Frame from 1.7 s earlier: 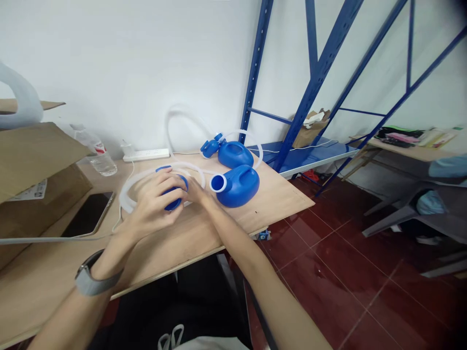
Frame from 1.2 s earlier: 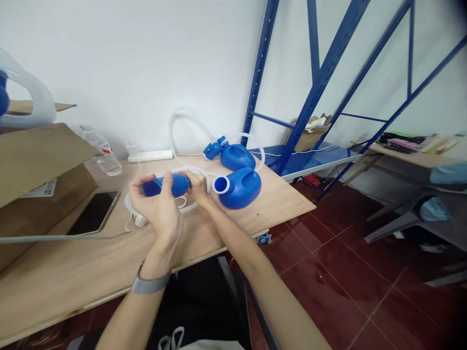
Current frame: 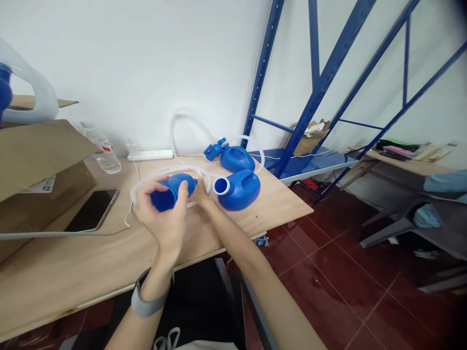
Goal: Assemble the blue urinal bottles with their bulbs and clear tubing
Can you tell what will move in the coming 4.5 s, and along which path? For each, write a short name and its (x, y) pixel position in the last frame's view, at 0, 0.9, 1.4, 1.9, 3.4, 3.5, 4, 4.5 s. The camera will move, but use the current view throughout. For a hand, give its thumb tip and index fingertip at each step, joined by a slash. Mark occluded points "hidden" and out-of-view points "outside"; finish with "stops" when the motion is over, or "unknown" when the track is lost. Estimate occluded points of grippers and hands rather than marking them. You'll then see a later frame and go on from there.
blue bulb receiver with handle: (174, 191) (163, 223) (162, 223) (168, 243) (169, 226) (170, 226) (165, 229) (166, 229)
white plastic ring: (191, 203) (191, 203) (171, 195) (149, 237) (160, 220) (161, 221) hidden hidden
left hand: (180, 185)/(166, 193) (165, 232)/(156, 232) (162, 234)/(152, 215) (174, 247)/(168, 226) (173, 233)/(156, 218) (174, 235)/(161, 217) (175, 235)/(163, 217) (169, 240)/(162, 217)
right hand: (179, 182)/(180, 186) (181, 203)/(180, 202) (182, 190)/(187, 190) (173, 216)/(165, 212) (197, 196)/(192, 203) (201, 196)/(187, 206) (178, 205)/(168, 204) (178, 203)/(167, 202)

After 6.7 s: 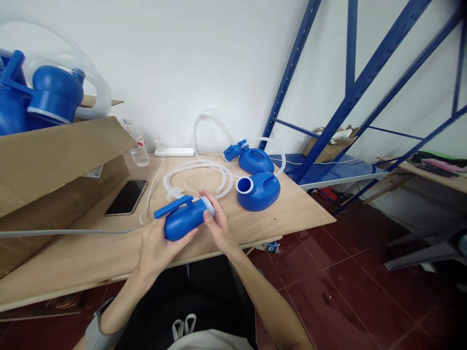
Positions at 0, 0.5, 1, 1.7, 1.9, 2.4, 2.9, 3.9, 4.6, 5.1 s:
blue bulb receiver with handle: (185, 220) (192, 228) (191, 227) (191, 230) (191, 230) (191, 230) (192, 235) (193, 243) (197, 251) (195, 259)
translucent lid with strap: (209, 205) (211, 205) (216, 214) (218, 218) (217, 217) (215, 215) (215, 217) (210, 225) (228, 248) (227, 261)
left hand: (194, 227)/(178, 206) (198, 235)/(184, 215) (192, 228)/(176, 197) (196, 233)/(187, 207) (197, 234)/(187, 207) (195, 237)/(187, 211) (195, 242)/(189, 217) (194, 247)/(191, 227) (194, 256)/(193, 233) (185, 266)/(191, 236)
right hand: (204, 209)/(201, 190) (210, 205)/(204, 195) (209, 211)/(201, 203) (208, 211)/(203, 216) (206, 209)/(202, 213) (202, 211)/(201, 207) (203, 216)/(202, 211) (209, 225)/(198, 215) (213, 230)/(195, 232) (210, 243)/(210, 233)

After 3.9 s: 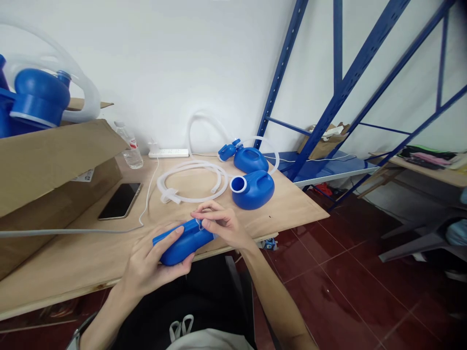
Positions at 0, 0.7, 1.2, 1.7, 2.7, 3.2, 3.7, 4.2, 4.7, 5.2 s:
blue bulb receiver with handle: (185, 243) (190, 252) (188, 259) (184, 276) (179, 268) (176, 272) (175, 277) (186, 268) (181, 274) (183, 265)
translucent lid with strap: (202, 225) (220, 247) (219, 259) (214, 289) (212, 273) (210, 279) (208, 288) (197, 293) (184, 295) (184, 286)
left hand: (187, 247)/(183, 227) (187, 256)/(184, 233) (179, 267)/(183, 236) (176, 277)/(182, 237) (172, 269)/(174, 231) (170, 272)/(174, 231) (165, 283)/(173, 235) (176, 252)/(183, 220) (172, 248)/(181, 224) (174, 252)/(182, 223)
right hand: (200, 224)/(189, 216) (204, 230)/(187, 232) (201, 242)/(203, 233) (201, 246)/(199, 242) (197, 237)/(200, 230) (195, 240)/(189, 232) (195, 254)/(178, 243) (189, 254)/(173, 250) (181, 253)/(176, 238) (182, 247)/(178, 237)

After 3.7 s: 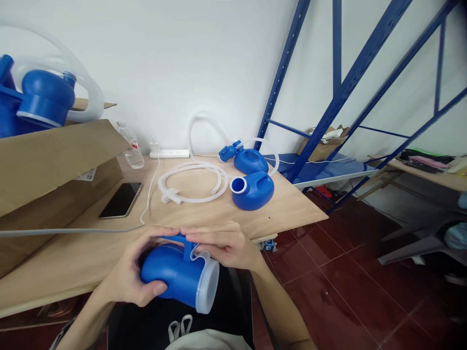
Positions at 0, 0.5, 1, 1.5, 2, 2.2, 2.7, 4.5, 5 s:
blue bulb receiver with handle: (177, 273) (190, 264) (185, 270) (185, 261) (180, 255) (178, 256) (179, 256) (189, 175) (196, 176)
translucent lid with strap: (208, 286) (197, 291) (185, 293) (185, 284) (184, 278) (184, 278) (181, 281) hidden (206, 178)
clear tubing with connector cap: (193, 168) (193, 168) (193, 168) (193, 168) (193, 168) (193, 168) (193, 168) (193, 168) (170, 184)
left hand: (166, 281)/(174, 234) (177, 251)/(183, 219) (173, 247)/(182, 224) (175, 251)/(183, 222) (175, 245)/(188, 224) (174, 245)/(189, 227) (174, 239)/(184, 230) unknown
right hand: (196, 253)/(179, 242) (190, 253)/(174, 248) (182, 251)/(177, 237) (183, 246)/(179, 236) (189, 237)/(180, 238) (190, 236)/(180, 239) (183, 238)/(178, 236) (179, 184)/(181, 173) (173, 203)/(168, 191)

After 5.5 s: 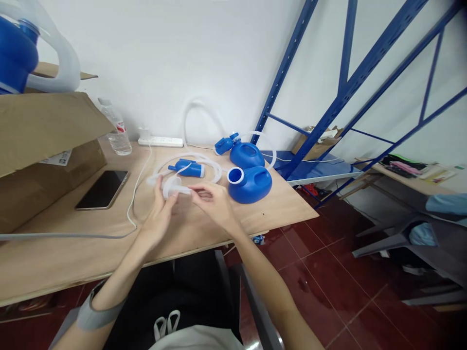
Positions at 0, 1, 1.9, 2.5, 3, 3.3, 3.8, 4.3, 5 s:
clear tubing with connector cap: (174, 183) (184, 180) (199, 167) (188, 166) (181, 168) (180, 169) (187, 166) (186, 161) (183, 168)
blue urinal bottle with white rim: (251, 185) (251, 185) (251, 187) (239, 191) (235, 193) (236, 193) stops
left hand: (177, 192)/(163, 175) (206, 182)/(200, 177) (225, 169)/(217, 160) (211, 176)/(205, 164) (215, 185)/(210, 169) (216, 186)/(212, 167) (215, 184)/(211, 164) (228, 169)/(231, 167) (221, 171)/(218, 172)
right hand: (191, 193)/(186, 189) (214, 199)/(213, 194) (237, 188)/(242, 170) (219, 191)/(225, 177) (213, 191)/(216, 181) (213, 191)/(216, 179) (212, 189)/(218, 178) (212, 188)/(221, 175) (214, 187)/(219, 175)

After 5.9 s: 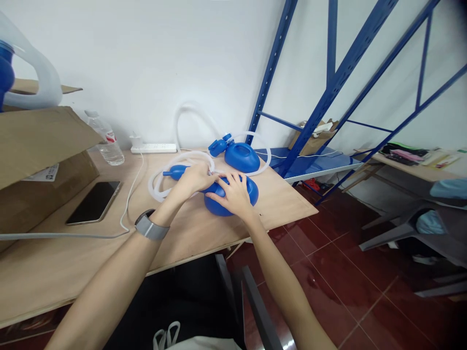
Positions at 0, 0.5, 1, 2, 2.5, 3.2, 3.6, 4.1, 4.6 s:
clear tubing with connector cap: (162, 175) (163, 174) (164, 171) (164, 170) (164, 171) (164, 173) (163, 173) (179, 164) (179, 164)
blue urinal bottle with white rim: (231, 195) (232, 195) (232, 194) (232, 195) (231, 195) (232, 196) (231, 197) (241, 188) (243, 181)
left hand: (219, 173)/(209, 182) (213, 176)/(212, 179) (212, 177)/(214, 176) (213, 174)/(213, 176) (214, 175)/(211, 178) (213, 176)/(211, 174) (215, 178)/(211, 177) (201, 193)/(204, 190) (177, 200)/(172, 194)
right hand: (206, 193)/(211, 177) (208, 191)/(211, 176) (210, 192)/(214, 180) (215, 185)/(211, 180) (215, 185)/(212, 180) (216, 185)/(212, 182) (215, 183)/(212, 179) (225, 171)/(228, 169) (192, 186)/(182, 179)

